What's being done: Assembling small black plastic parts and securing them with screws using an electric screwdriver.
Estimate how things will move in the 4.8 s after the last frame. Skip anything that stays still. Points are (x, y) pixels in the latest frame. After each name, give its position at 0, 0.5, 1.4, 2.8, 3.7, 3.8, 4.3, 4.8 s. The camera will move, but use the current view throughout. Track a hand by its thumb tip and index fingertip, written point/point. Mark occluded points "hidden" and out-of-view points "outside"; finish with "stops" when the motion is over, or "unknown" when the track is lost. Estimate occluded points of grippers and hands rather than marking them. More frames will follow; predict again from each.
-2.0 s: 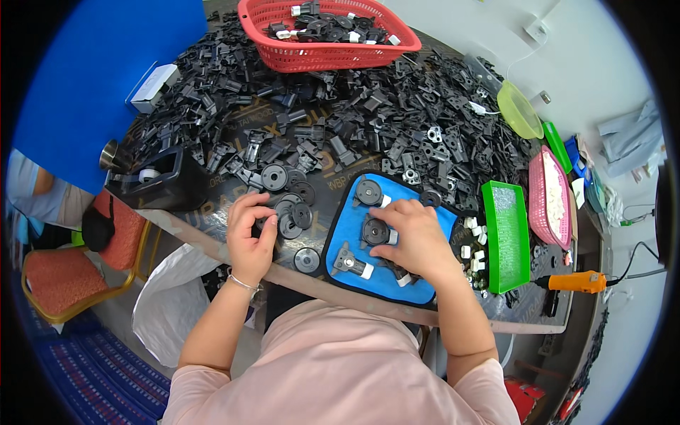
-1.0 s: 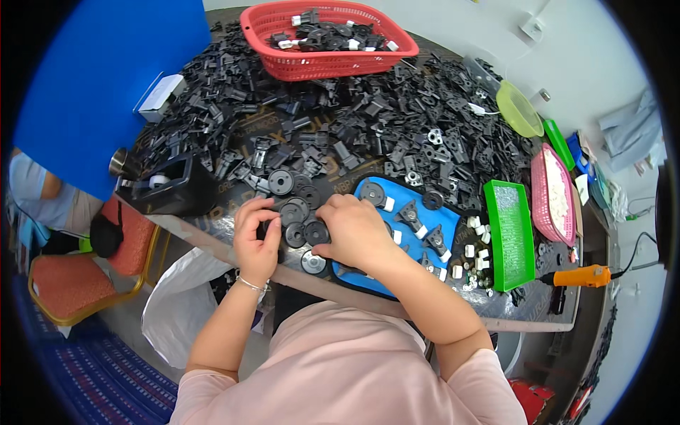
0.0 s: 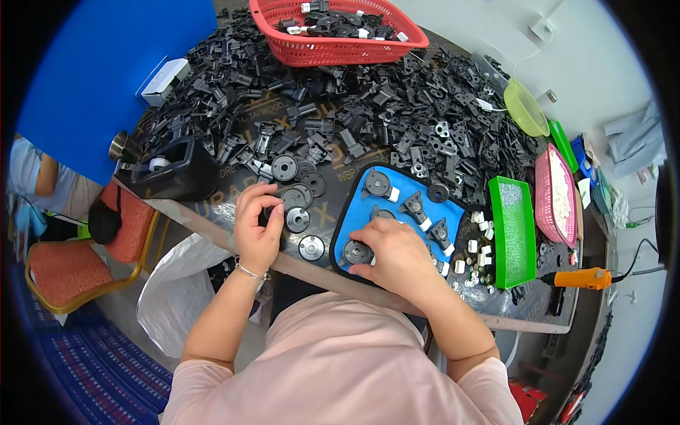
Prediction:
black plastic disc: (311, 248) (311, 248) (302, 246) (436, 216) (416, 206) stops
black plastic disc: (297, 220) (297, 220) (297, 220) (297, 220) (297, 220) (297, 220) (314, 211) (321, 222)
right hand: (356, 268)/(355, 238) (360, 271)/(353, 240) (311, 247)/(306, 229) (433, 232)/(437, 203) (394, 210)/(403, 174) (317, 234)/(317, 200) (325, 210)/(320, 192) (330, 231)/(316, 210)

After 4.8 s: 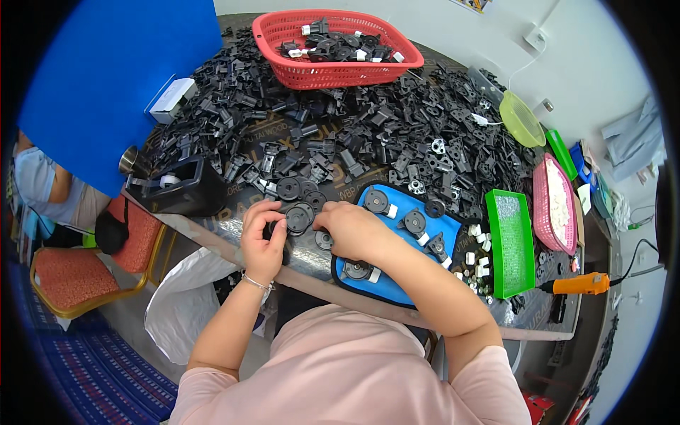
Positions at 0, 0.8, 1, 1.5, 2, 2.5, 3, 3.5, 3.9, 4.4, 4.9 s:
black plastic disc: (324, 238) (437, 245) stops
black plastic disc: (297, 218) (297, 218) (297, 218) (297, 218) (297, 218) (296, 220) (437, 260) (428, 276) stops
right hand: (333, 246)/(320, 227) (429, 255)/(449, 238) (430, 256)/(451, 236) (428, 260)/(445, 236) (431, 255)/(446, 222) (306, 236)/(299, 207) (432, 279)/(443, 246) (424, 293)/(435, 264) (420, 294)/(437, 268) (423, 293)/(436, 264) (422, 291)/(432, 266)

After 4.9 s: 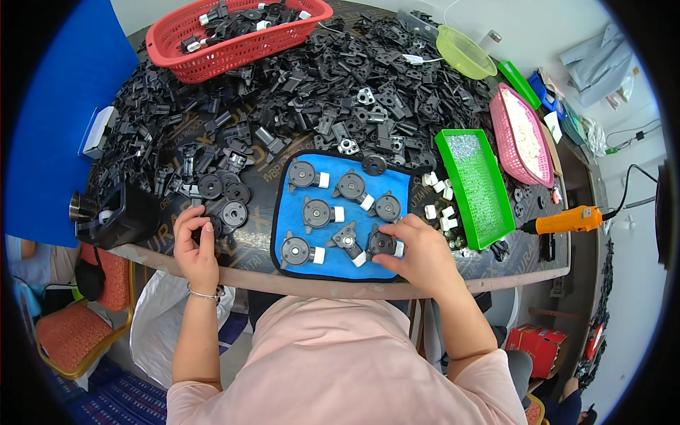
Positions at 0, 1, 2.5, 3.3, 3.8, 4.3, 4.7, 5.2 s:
orange electric screwdriver: (566, 220) (566, 220) (566, 220) (566, 220) (566, 220) (561, 216) (576, 236) (569, 258)
right hand: (382, 260)/(386, 230) (444, 163)/(433, 150) (355, 258)/(348, 226) (347, 260)/(346, 230) (481, 218)/(512, 202) (549, 211)/(568, 212) (567, 226)/(586, 228) (564, 258)/(574, 236)

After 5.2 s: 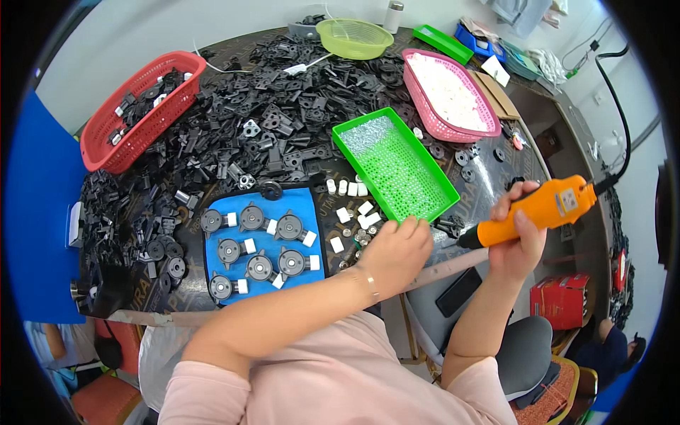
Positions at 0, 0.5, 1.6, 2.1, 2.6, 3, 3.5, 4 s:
orange electric screwdriver: (531, 212) (523, 211) (553, 237) (550, 231) (534, 235) (487, 231) (429, 218) (424, 217)
green perforated screw tray: (395, 168) (390, 167) (395, 187) (403, 179) (368, 208) (361, 209) stops
left hand: (417, 256)/(426, 242) (397, 238)/(398, 232) (368, 268)/(366, 263) (375, 259)/(371, 253) (352, 287)/(350, 286) (308, 283)/(297, 254) (298, 280)/(288, 250) (306, 278)/(295, 252)
right hand: (518, 217)/(527, 183) (506, 215)/(518, 180) (543, 235)/(550, 202) (541, 227)/(548, 197) (529, 229)/(532, 206) (482, 235)/(481, 197) (393, 222)/(410, 197) (391, 223)/(407, 198)

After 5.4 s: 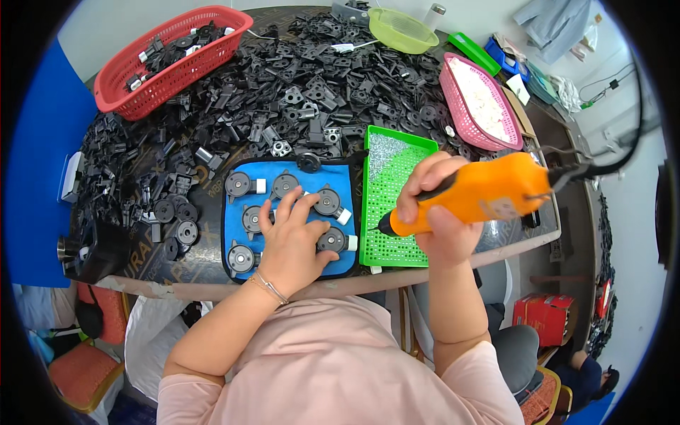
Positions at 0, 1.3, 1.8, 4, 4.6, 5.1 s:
orange electric screwdriver: (467, 194) (447, 198) (476, 199) (461, 212) (441, 220) (383, 213)
right hand: (424, 216)/(424, 184) (406, 209)/(411, 186) (445, 212)/(443, 184) (421, 224)/(427, 201) (381, 246)/(382, 210) (321, 246)/(328, 219)

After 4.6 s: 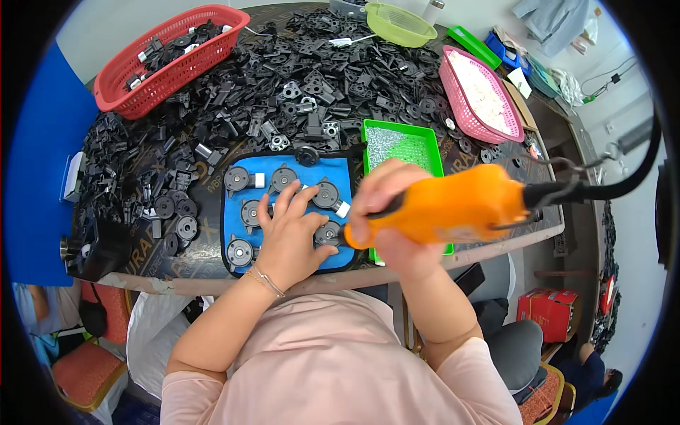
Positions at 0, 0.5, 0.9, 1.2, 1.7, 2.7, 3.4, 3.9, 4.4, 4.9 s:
orange electric screwdriver: (438, 209) (380, 204) (477, 180) (481, 185) (470, 188) (464, 167) (394, 138) (460, 158) (454, 160) (394, 142)
left hand: (329, 250)/(324, 226) (332, 245)/(332, 218) (330, 261)/(328, 227) (332, 219)/(322, 187) (334, 217)/(326, 198) (338, 222)/(333, 197) stops
right hand: (377, 235)/(377, 200) (318, 237)/(325, 210) (467, 202)/(454, 163) (453, 192)/(459, 167) (432, 197)/(438, 172) (418, 179)/(424, 149) (344, 161)/(351, 138) (426, 164)/(429, 144) (421, 166)/(426, 148) (342, 163)/(352, 137)

